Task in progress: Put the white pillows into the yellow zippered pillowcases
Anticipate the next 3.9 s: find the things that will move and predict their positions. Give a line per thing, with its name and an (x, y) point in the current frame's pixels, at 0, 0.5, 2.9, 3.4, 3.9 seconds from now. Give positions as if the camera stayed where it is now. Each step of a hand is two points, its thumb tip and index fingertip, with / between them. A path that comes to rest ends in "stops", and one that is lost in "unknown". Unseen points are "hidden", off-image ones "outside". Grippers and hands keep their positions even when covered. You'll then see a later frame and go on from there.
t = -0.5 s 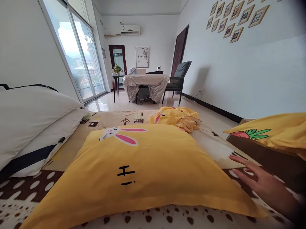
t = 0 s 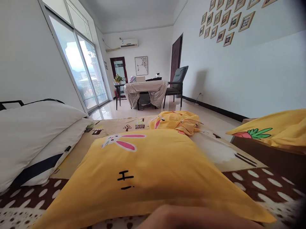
pillow in yellow bunny pillowcase: (146, 169) (146, 169) (147, 171) (151, 188) (149, 179)
right hand: outside (119, 202)/(112, 194) (207, 152)/(204, 158) unknown

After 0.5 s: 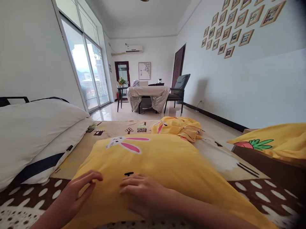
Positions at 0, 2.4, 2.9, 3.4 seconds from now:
pillow in yellow bunny pillowcase: (149, 170) (149, 176) (152, 194) (150, 185)
right hand: (126, 206)/(119, 196) (212, 160)/(208, 165) unknown

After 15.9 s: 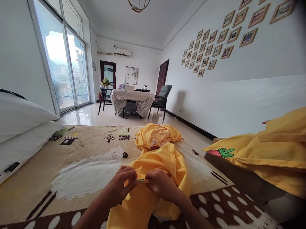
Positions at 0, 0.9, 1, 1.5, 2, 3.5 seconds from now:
empty yellow zippered pillowcase: (152, 180) (131, 179) (131, 179) (138, 181) (138, 182) (135, 189)
left hand: (136, 180)/(134, 185) (85, 151)/(82, 152) (83, 150)/(80, 151) (110, 162)/(111, 158) (130, 173)/(127, 180) (103, 182)/(111, 177)
right hand: (148, 184)/(148, 185) (153, 173)/(157, 175) (155, 165)/(158, 166) (158, 162)/(155, 160) (155, 166)/(151, 164) (160, 163)/(156, 161)

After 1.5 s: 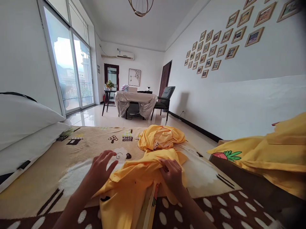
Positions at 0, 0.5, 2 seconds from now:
empty yellow zippered pillowcase: (141, 181) (142, 182) (139, 189)
left hand: (115, 162)/(116, 158) (133, 173)/(131, 180) (108, 181)/(115, 177)

